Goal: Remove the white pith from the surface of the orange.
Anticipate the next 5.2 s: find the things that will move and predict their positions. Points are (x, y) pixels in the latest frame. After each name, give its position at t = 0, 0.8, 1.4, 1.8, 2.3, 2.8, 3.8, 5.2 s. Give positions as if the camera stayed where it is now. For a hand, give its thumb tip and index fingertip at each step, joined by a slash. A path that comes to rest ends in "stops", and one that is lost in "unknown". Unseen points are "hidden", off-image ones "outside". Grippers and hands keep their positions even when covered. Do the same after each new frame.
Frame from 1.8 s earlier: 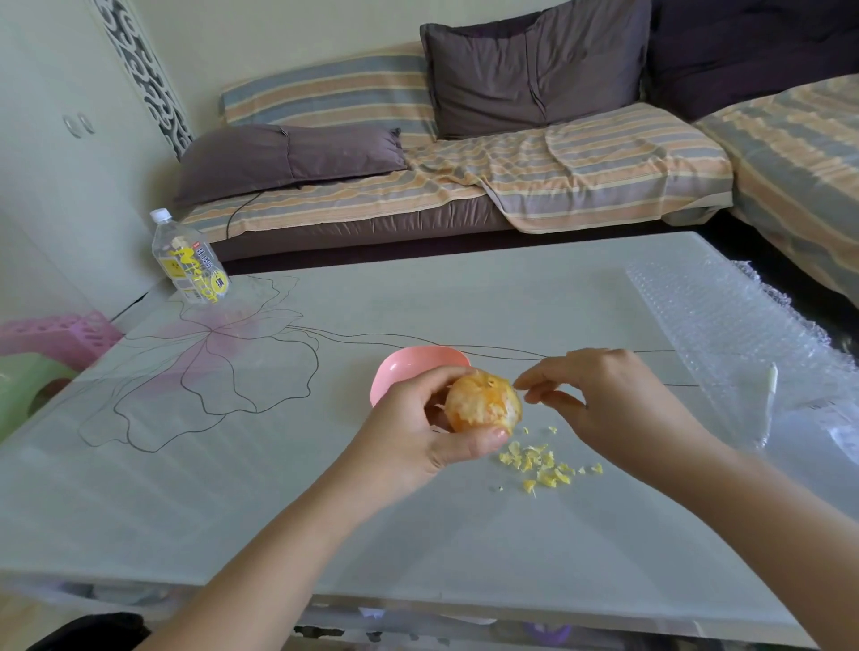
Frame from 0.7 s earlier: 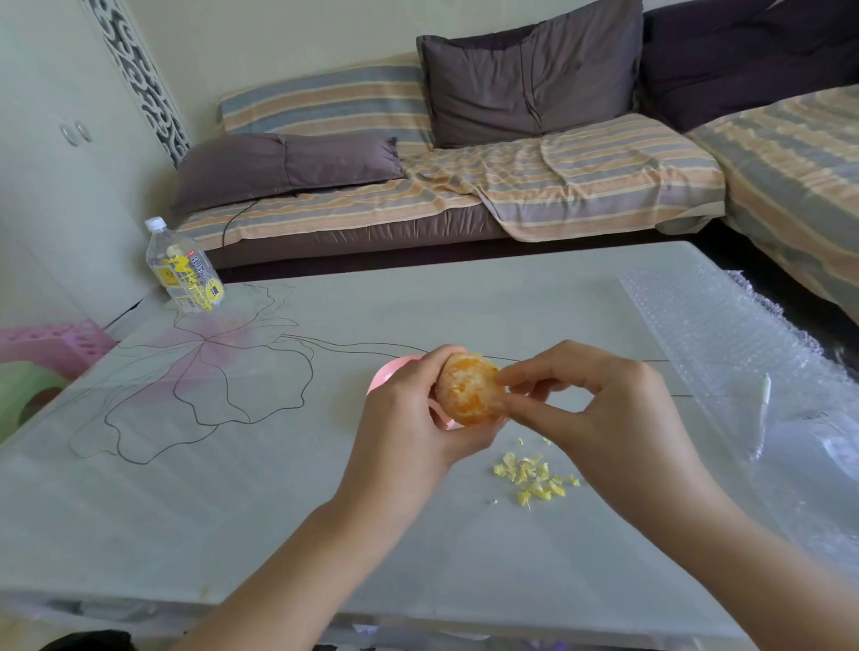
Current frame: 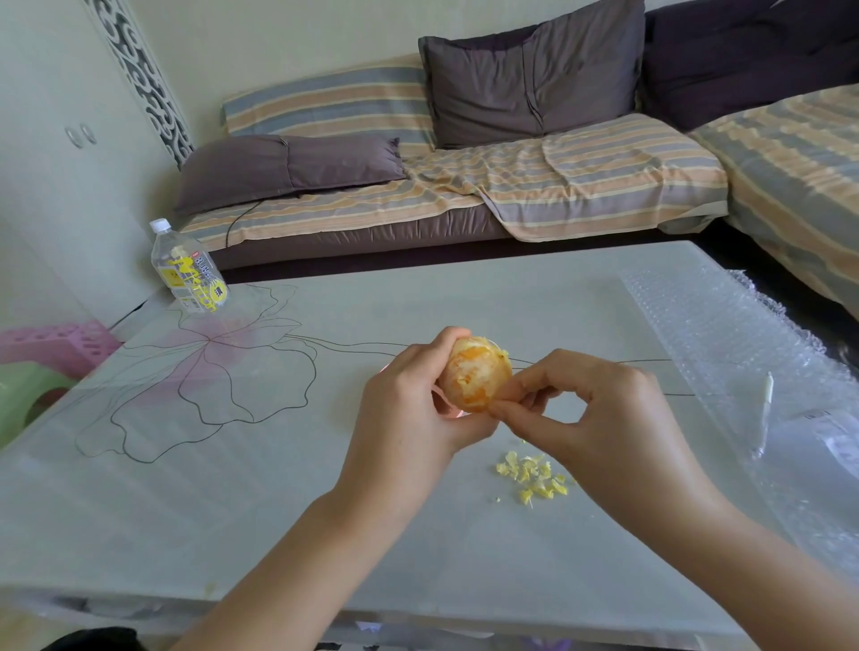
peeled orange: (475, 373) (475, 374) (493, 392) (491, 382) (487, 381) (484, 389) (486, 395) (478, 378)
left hand: (502, 413)/(481, 342) (467, 376)/(485, 337) (513, 405)/(515, 362) (508, 407)/(506, 341) (507, 407)/(501, 340) (504, 404)/(505, 368) (518, 408)/(513, 387) (492, 378)/(504, 364)
right hand: (492, 414)/(500, 412) (498, 402)/(488, 352) (511, 430)/(513, 387) (516, 420)/(513, 367) (515, 417)/(527, 393) (511, 411)/(513, 392) (519, 401)/(521, 405) (509, 382)/(527, 369)

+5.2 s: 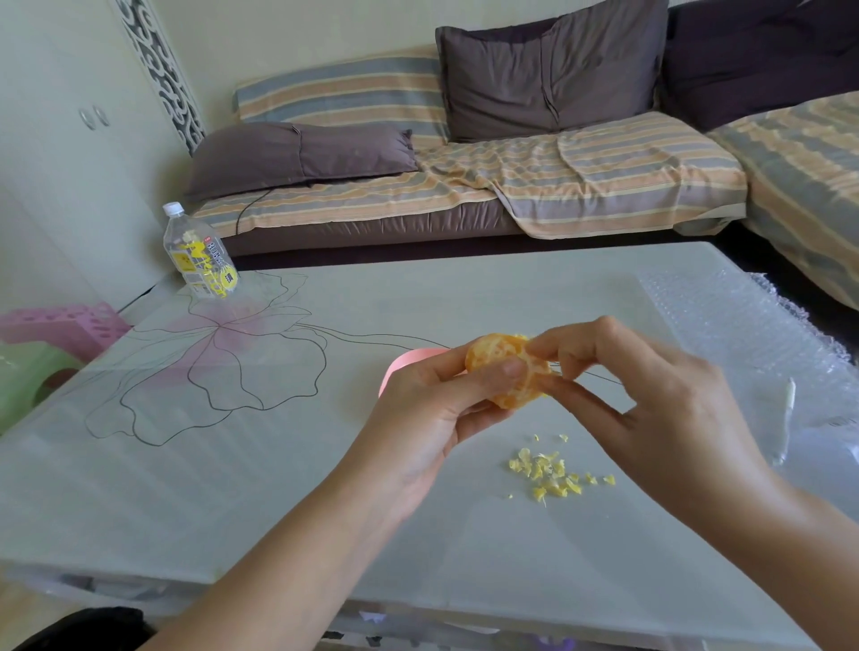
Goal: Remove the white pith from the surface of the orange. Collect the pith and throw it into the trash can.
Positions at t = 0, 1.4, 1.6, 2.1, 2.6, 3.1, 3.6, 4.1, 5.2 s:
peeled orange: (505, 370) (476, 378) (480, 380) (493, 399) (497, 393) (451, 388) (440, 385) (432, 383) (432, 383)
left hand: (521, 371)/(531, 358) (480, 361)/(489, 364) (484, 364)/(494, 366) (488, 370)/(506, 407) (489, 365)/(517, 406) (466, 383)/(443, 363) (410, 394)/(429, 356) (478, 401)/(493, 374) (455, 510)/(461, 491)
right hand: (537, 376)/(558, 363) (587, 404)/(546, 409) (583, 389)/(556, 395) (611, 404)/(575, 401) (641, 404)/(579, 387) (593, 424)/(581, 407) (605, 428)/(598, 413) (588, 452)/(646, 431) (531, 547)/(525, 539)

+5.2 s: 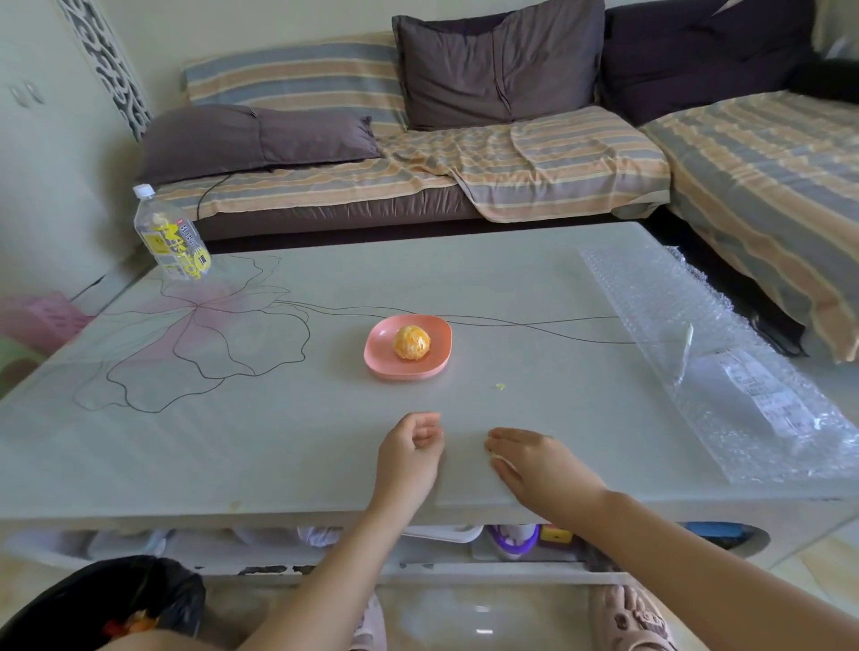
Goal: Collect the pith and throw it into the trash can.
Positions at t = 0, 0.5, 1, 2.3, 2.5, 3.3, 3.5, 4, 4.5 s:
pile of pale yellow pith scraps: (510, 414) (510, 414) (519, 459) (510, 537) (508, 550) (509, 545) (509, 543) (510, 538) (517, 550)
left hand: (437, 435)/(442, 420) (471, 464)/(492, 476) (505, 538)/(529, 523) (504, 535)/(525, 532) (505, 538)/(524, 534) (514, 527)/(531, 528) (512, 527)/(533, 527) (520, 521)/(537, 526) (521, 536)/(550, 540)
right hand: (498, 455)/(493, 453) (526, 411)/(494, 389) (541, 456)/(508, 441) (532, 546)/(495, 531) (536, 550)/(494, 537) (532, 531)/(489, 525) (533, 525)/(496, 521) (531, 510)/(498, 502) (567, 435)/(527, 414)

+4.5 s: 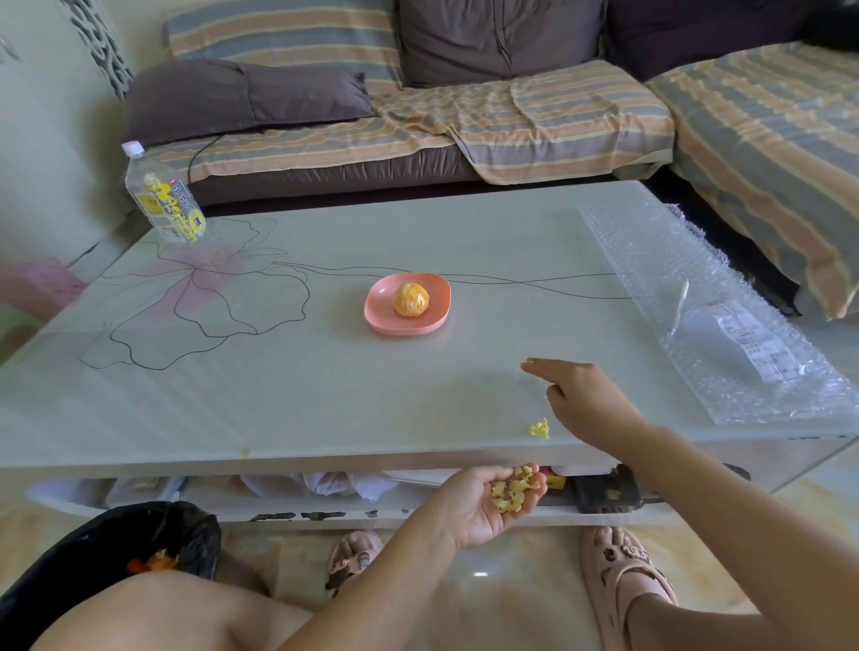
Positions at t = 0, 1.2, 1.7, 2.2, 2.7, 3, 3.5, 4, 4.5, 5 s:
pile of pale yellow pith scraps: (513, 490) (522, 478) (516, 476) (523, 473) (506, 448) (498, 441) (539, 488) (544, 474) (545, 475) (524, 460)
left hand: (517, 476)/(543, 479) (530, 463)/(551, 468) (520, 463)/(548, 467) (528, 465)/(556, 469) (517, 438)/(544, 441) (512, 422)/(533, 416) (543, 476)/(570, 476) (550, 462)/(572, 468) (550, 462)/(576, 465) (534, 445)/(554, 444)
right hand: (562, 382)/(524, 364) (531, 442)/(508, 439) (546, 377)/(498, 371) (582, 422)/(539, 416) (545, 408)/(505, 380) (557, 392)/(522, 379) (609, 422)/(559, 396) (609, 439)/(546, 420) (611, 448)/(560, 443) (577, 448)/(542, 442)

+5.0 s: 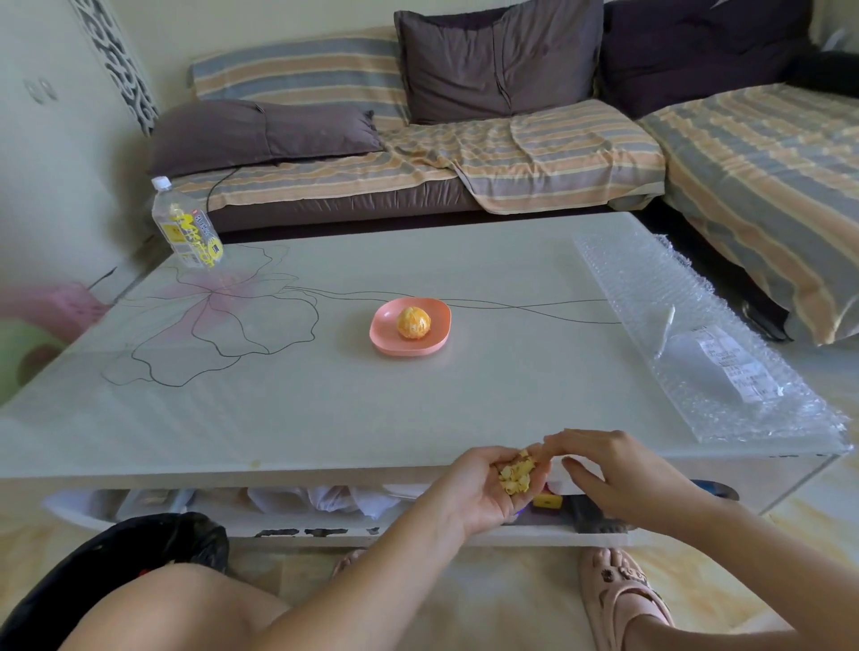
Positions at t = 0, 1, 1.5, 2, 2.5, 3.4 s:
pile of pale yellow pith scraps: (517, 472) (169, 446) (131, 568) outside stops
left hand: (525, 459)/(545, 458) (190, 420)/(215, 410) (95, 573)/(102, 578) (56, 587)/(94, 582) (46, 588)/(75, 590) (46, 609)/(58, 622)
right hand: (565, 460)/(532, 455) (228, 390)/(235, 395) (152, 525)/(158, 533) (117, 563)/(140, 574) (107, 587)/(122, 597) (118, 586)/(141, 590)

